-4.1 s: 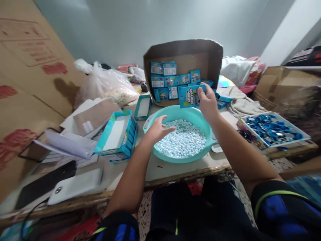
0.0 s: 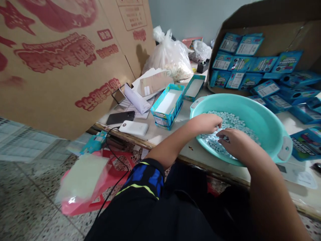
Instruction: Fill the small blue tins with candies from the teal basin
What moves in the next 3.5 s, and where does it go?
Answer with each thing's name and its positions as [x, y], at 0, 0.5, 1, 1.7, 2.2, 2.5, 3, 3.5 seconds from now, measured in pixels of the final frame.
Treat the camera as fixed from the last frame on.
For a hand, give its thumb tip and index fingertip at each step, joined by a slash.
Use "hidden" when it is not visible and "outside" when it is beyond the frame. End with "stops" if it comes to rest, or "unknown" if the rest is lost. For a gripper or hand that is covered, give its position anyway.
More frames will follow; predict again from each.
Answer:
left hand: [215, 129]/[219, 130] [214, 129]/[218, 131] [212, 129]/[217, 131] [210, 131]/[216, 131] [214, 131]/[213, 129] [218, 131]/[213, 127] [218, 131]/[213, 127] [216, 132]/[208, 129]
right hand: [219, 140]/[215, 138] [216, 146]/[215, 142] [222, 145]/[217, 146] [219, 135]/[216, 139] outside outside outside [220, 140]/[223, 138]

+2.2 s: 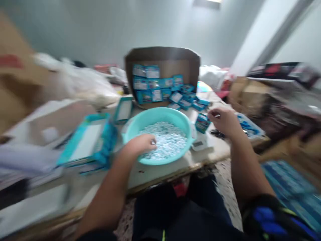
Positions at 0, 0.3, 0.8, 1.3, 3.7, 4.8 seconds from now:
left hand: [157, 148]/[157, 146] [160, 146]/[157, 144] [160, 146]/[157, 144] [159, 148]/[153, 149] [154, 142]/[155, 140] [151, 147]/[155, 144]
right hand: [208, 118]/[206, 119] [219, 116]/[216, 118] [211, 119]/[207, 114] [163, 155]/[165, 151] [164, 136]/[163, 137] [211, 117]/[209, 118]

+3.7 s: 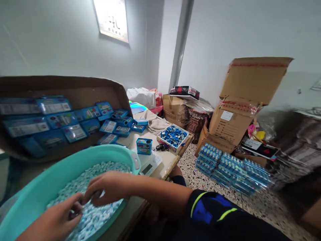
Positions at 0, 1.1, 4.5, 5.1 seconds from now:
left hand: [82, 219]/[86, 213] [77, 233]/[86, 220] [94, 216]/[93, 213] [97, 218]/[91, 224]
right hand: [94, 202]/[92, 205] [151, 144]/[149, 145] [94, 199]/[96, 198] [177, 154]/[174, 154]

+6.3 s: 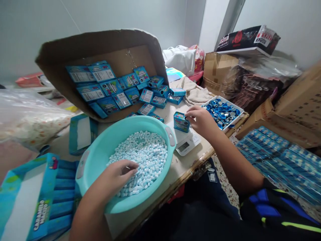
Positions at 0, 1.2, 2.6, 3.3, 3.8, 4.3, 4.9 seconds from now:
left hand: [140, 169]/[139, 169] [137, 168]/[137, 169] [130, 162]/[128, 158] [135, 162]/[132, 160] [135, 163]/[133, 160] [134, 164]/[132, 162] [136, 167]/[135, 167]
right hand: [188, 118]/[182, 119] [199, 116]/[195, 116] [114, 207]/[124, 204] [108, 214]/[124, 202] [105, 226]/[125, 203] [119, 208]/[127, 205] [121, 207]/[130, 208]

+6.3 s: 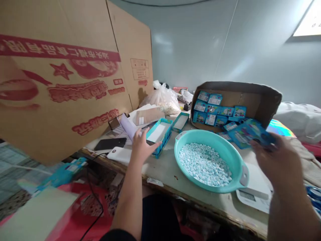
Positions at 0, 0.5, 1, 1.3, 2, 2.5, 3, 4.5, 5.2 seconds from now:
small blue candy tin: [248, 135] [163, 115] [165, 117] stops
small blue candy tin: [227, 139] [227, 139] [227, 139] [227, 139] [227, 139] [227, 133] [202, 133] [194, 133] [196, 137]
left hand: [158, 141]/[149, 128] [159, 142]/[152, 140] [160, 142]/[153, 140] [160, 142]/[152, 138] [161, 141]/[151, 133] [160, 141]/[151, 134] [205, 144]/[205, 123] [198, 130]/[193, 125] [198, 140]/[194, 132]
right hand: [248, 140]/[255, 131] [166, 115]/[168, 110] [167, 118]/[166, 110] [186, 118]/[183, 112] unknown

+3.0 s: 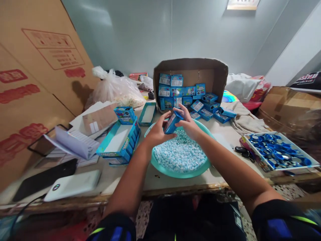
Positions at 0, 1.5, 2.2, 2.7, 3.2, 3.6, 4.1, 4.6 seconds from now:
small blue candy tin: [173, 122] [165, 124] [168, 127] [169, 131] [176, 134] stops
handful of pale blue and white candies: hidden hidden hidden [180, 133] [182, 121] [184, 120] [184, 122] [180, 123]
left hand: [177, 135]/[171, 112] [167, 121]/[160, 117] [170, 132]/[164, 124] [168, 137]/[170, 126] [175, 140]/[180, 132] [180, 139]/[181, 131] [180, 139]/[181, 130] [179, 136]/[180, 125]

